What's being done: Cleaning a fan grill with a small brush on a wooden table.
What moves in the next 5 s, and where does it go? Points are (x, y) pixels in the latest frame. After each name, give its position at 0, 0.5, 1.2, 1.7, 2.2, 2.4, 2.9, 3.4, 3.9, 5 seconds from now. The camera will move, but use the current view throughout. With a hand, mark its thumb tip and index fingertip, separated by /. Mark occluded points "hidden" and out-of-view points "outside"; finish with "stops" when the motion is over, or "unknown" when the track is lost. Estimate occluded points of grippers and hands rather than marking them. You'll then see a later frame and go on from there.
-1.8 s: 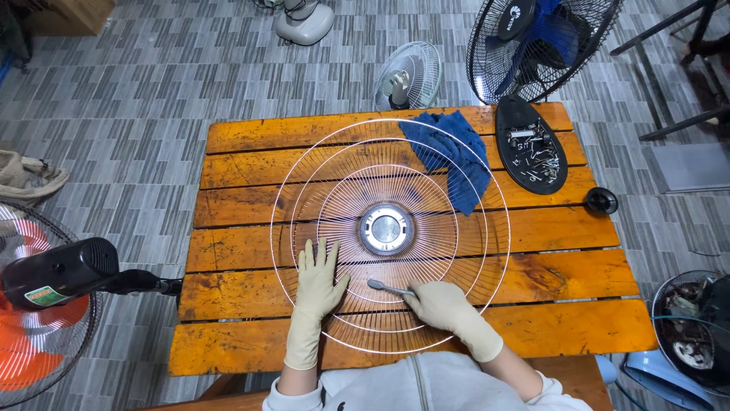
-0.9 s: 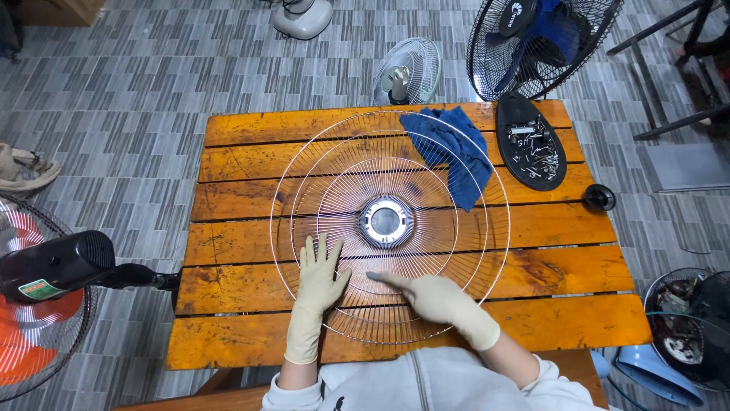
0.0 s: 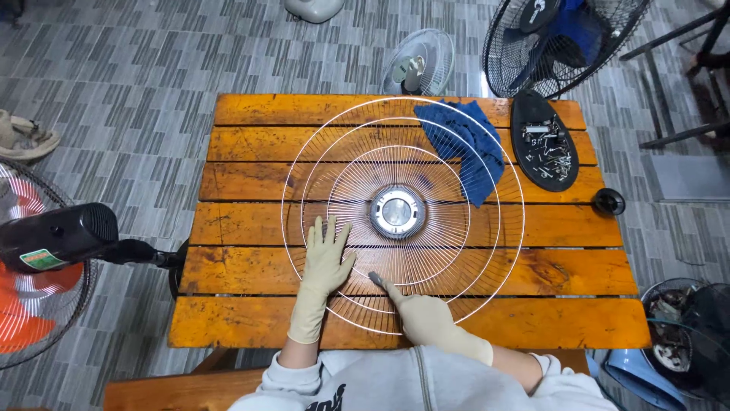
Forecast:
round wire fan grill: (397, 212) (393, 212) (390, 214) (396, 218) (396, 215) (402, 220) (403, 221) (403, 220) (405, 221) (409, 225)
small gray brush: (387, 290) (429, 245) (398, 282) (413, 282) (418, 261) (420, 273) (420, 292) (427, 271) (426, 282) (438, 284)
left hand: (355, 255)/(350, 224) (343, 244)/(343, 217) (370, 273)/(360, 239) (368, 273)/(365, 238) (370, 269)/(367, 235) (368, 268)/(370, 237) stops
right hand: (409, 313)/(379, 282) (439, 257)/(422, 250) (417, 285)/(391, 269) (430, 291)/(404, 276) (430, 269)/(414, 259) (435, 281)/(417, 273) (436, 297)/(415, 288) (440, 281)/(415, 266) (441, 287)/(421, 281) (456, 291)/(438, 285)

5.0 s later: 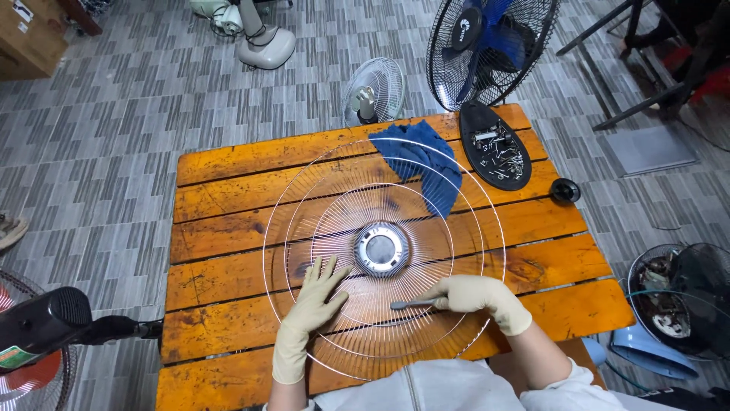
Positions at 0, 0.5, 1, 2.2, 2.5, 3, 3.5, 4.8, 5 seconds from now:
small gray brush: (416, 303) (384, 318) (393, 320) (404, 286) (408, 285) (414, 282) (410, 305) (409, 295) (420, 285)
left hand: (347, 296)/(350, 270) (361, 295)/(346, 267) (341, 302)/(349, 266) (357, 298)/(347, 264) (359, 296)/(351, 263) (358, 298)/(356, 266) (356, 293)/(358, 270) (357, 291)/(360, 277) (355, 292)/(360, 280)
right hand: (433, 306)/(417, 303) (393, 322)/(373, 309) (412, 317)/(388, 314) (418, 295)/(430, 302) (420, 291)/(430, 297) (425, 288)/(441, 300) (426, 303)/(433, 311) (423, 302)/(427, 307) (432, 293)/(440, 301)

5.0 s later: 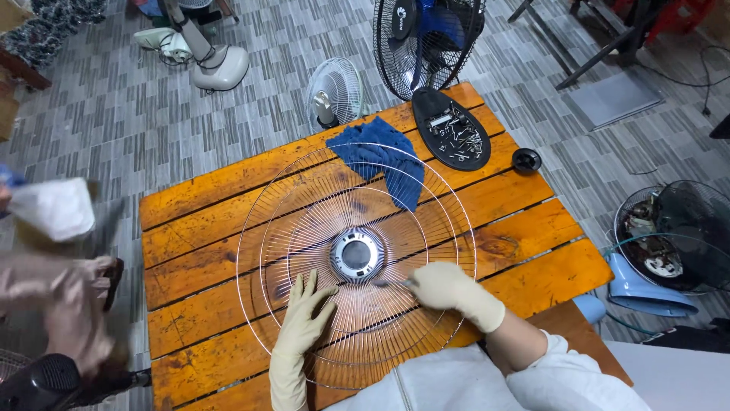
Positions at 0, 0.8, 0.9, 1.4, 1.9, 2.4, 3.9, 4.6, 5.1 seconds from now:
small gray brush: (397, 283) (388, 296) (387, 300) (388, 304) (393, 289) (390, 323) (375, 328) (386, 286) (391, 284)
left hand: (334, 303)/(338, 290) (323, 297)/(318, 275) (327, 303)/(316, 278) (347, 330)/(329, 298) (346, 329)/(328, 298) (347, 329)/(329, 296) (354, 327)/(339, 296) (352, 326)/(343, 296) (347, 325)/(340, 298)
right hand: (408, 288)/(419, 295) (403, 299)/(408, 300) (403, 302)/(406, 303) (404, 310)/(409, 308) (409, 303)/(414, 304) (404, 319)/(413, 319) (400, 330)/(409, 329) (400, 302)/(411, 302) (409, 297)/(417, 294)

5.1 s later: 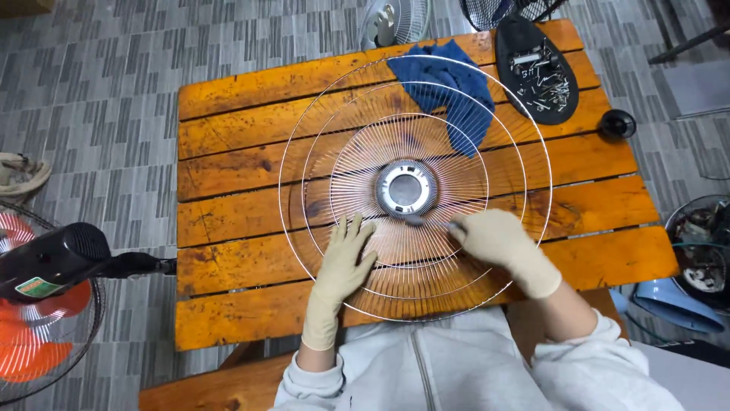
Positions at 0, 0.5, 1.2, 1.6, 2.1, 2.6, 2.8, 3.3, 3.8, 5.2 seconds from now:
round wire fan grill: (406, 190) (400, 188) (407, 193) (408, 192) (413, 194) (418, 197) (426, 199) (415, 195) stops
small gray brush: (431, 224) (400, 244) (427, 227) (433, 247) (429, 266) (427, 267) (411, 268) (437, 244) (432, 248) (430, 259)
left hand: (376, 255)/(374, 228) (401, 259)/(381, 221) (387, 264)/(377, 229) (387, 264)/(378, 228) (382, 255)/(378, 224) (376, 248)/(377, 221) (376, 242)/(377, 214) (384, 264)/(377, 232) (385, 262)/(377, 232) (405, 277)/(396, 239)
right hand: (449, 240)/(456, 241) (409, 259)/(413, 253) (445, 248)/(422, 222) (450, 257)/(429, 240) (450, 271)/(414, 256) (447, 272)/(409, 257) (431, 281)/(401, 263) (457, 259)/(421, 232) (449, 260)/(419, 237) (450, 266)/(426, 255)

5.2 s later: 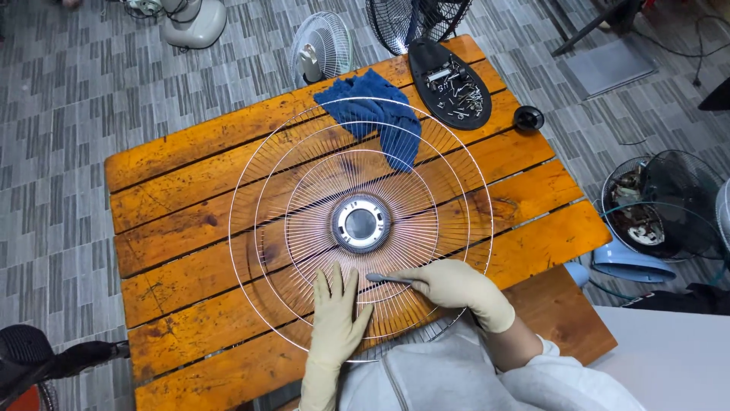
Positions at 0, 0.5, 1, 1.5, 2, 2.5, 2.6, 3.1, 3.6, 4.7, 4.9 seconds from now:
small gray brush: (391, 279) (387, 275) (392, 267) (394, 276) (365, 287) (382, 273) (391, 257) (402, 268) (388, 289) (382, 284) (369, 282)
left hand: (372, 302)/(356, 267) (369, 302)/(356, 267) (366, 304)/(354, 269) (357, 295)/(347, 264) (334, 286)/(324, 262) (351, 302)/(346, 271) (350, 301)/(345, 271) (339, 284)/(331, 255) (369, 303)/(334, 272) (332, 282)/(315, 253) (334, 282)/(309, 253)
right hand: (411, 281)/(387, 276) (404, 280)/(382, 273) (410, 274)/(388, 265) (413, 279)/(384, 270) (385, 292)/(371, 286) (395, 279)/(386, 276) (404, 264)/(391, 262) (418, 271)/(411, 271) (408, 285)/(403, 283) (406, 284)/(397, 281) (393, 288)/(384, 281)

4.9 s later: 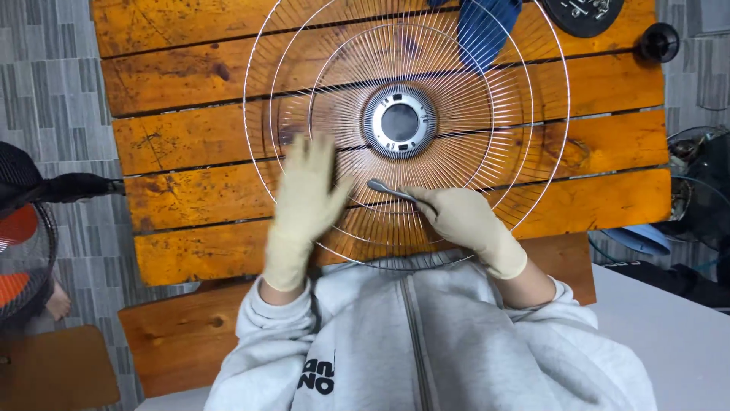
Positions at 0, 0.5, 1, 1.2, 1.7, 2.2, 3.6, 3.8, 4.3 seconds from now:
small gray brush: (394, 192) (424, 196) (428, 183) (402, 199) (397, 193) (425, 177) (408, 189) (401, 183) (417, 177)
left hand: (355, 182)/(333, 141) (390, 209)/(371, 162) (384, 200)/(374, 154) (384, 205)/(380, 162) (365, 173)/(345, 127) (389, 217)/(363, 174) (343, 164)/(336, 143) (366, 200)/(337, 168) (363, 200)/(330, 168)
right hand: (420, 206)/(409, 195) (442, 201)/(442, 200) (446, 190)/(447, 195) (438, 208)/(419, 202) (427, 212)/(421, 202) (445, 190)/(454, 197) (430, 200)/(434, 194) (421, 201)/(427, 195) (440, 188)/(438, 179)

